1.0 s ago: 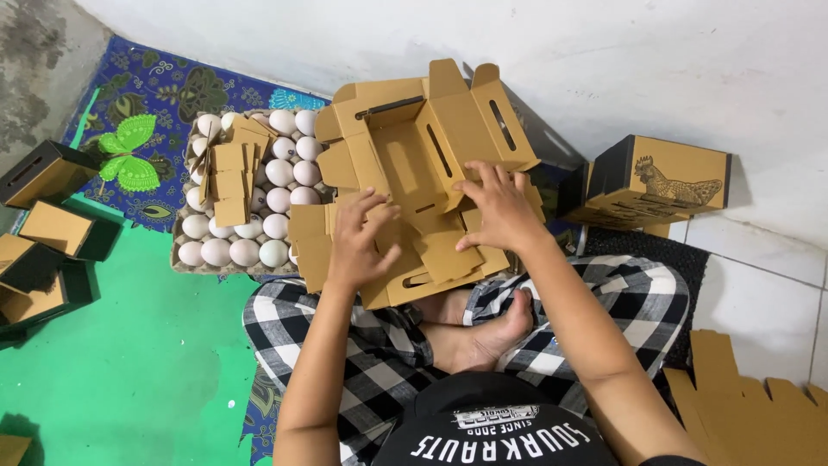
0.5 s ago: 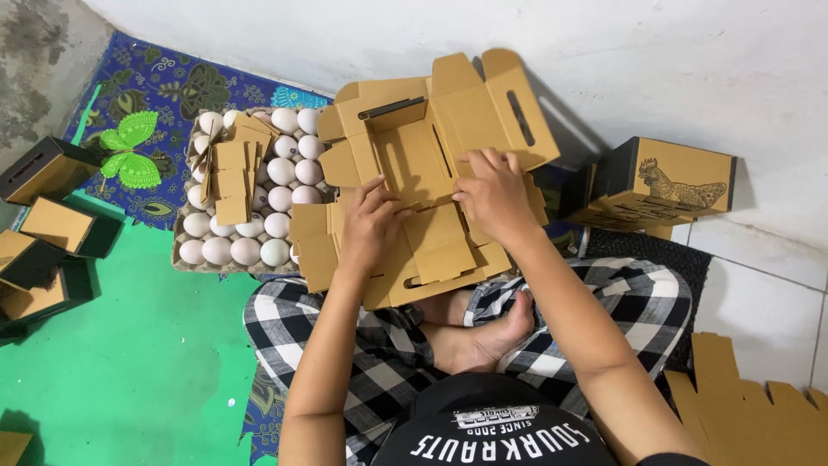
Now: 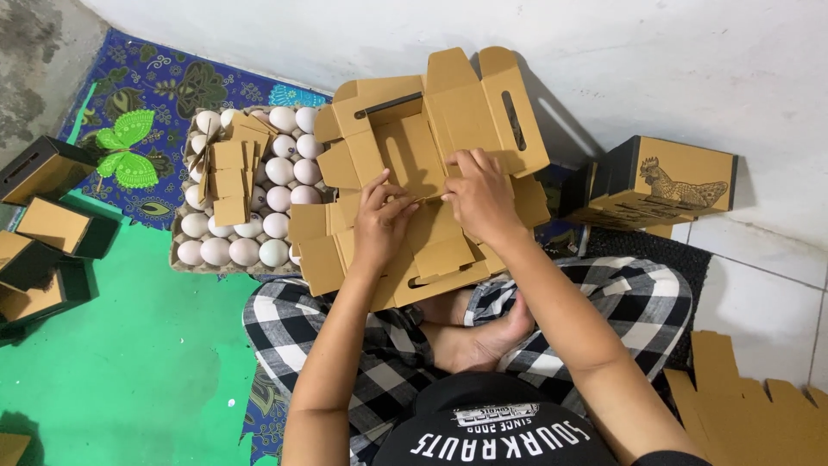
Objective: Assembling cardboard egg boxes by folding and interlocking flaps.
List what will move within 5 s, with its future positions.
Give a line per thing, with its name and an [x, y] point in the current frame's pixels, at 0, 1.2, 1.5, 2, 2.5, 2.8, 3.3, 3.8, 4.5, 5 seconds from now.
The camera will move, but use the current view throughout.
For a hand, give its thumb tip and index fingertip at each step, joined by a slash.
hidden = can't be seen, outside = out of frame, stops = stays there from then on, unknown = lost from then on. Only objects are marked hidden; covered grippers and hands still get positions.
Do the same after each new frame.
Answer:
left hand: [417, 206]/[415, 201] [400, 199]/[398, 176] [388, 196]/[399, 176] [399, 200]/[374, 167] [403, 196]/[401, 198] [406, 196]/[404, 199] [428, 212]/[420, 186] [420, 194]/[420, 197] [414, 241]/[355, 144] [397, 218]/[357, 137]
right hand: [447, 197]/[451, 198] [454, 262]/[439, 203] [435, 203]/[439, 189] [426, 179]/[431, 171] [423, 181]/[446, 191] [421, 180]/[445, 191] [421, 178]/[442, 189] [423, 179]/[443, 191] [455, 193]/[466, 159] [452, 226]/[478, 152]

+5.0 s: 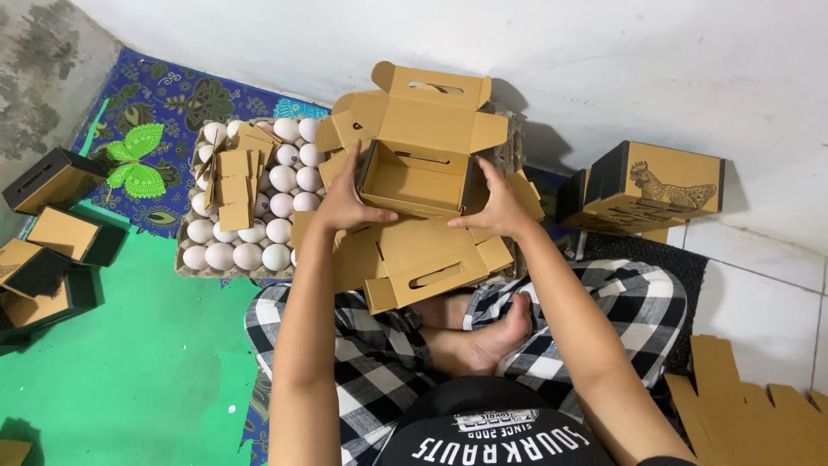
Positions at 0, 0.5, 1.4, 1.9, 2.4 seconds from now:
left hand: [397, 219]/[360, 142] [398, 229]/[376, 173] [409, 245]/[366, 166] [395, 240]/[353, 157] [258, 209]/[215, 208]
right hand: [450, 228]/[475, 157] [467, 222]/[470, 153] [459, 217]/[484, 134] [462, 213]/[488, 133] [475, 206]/[488, 139]

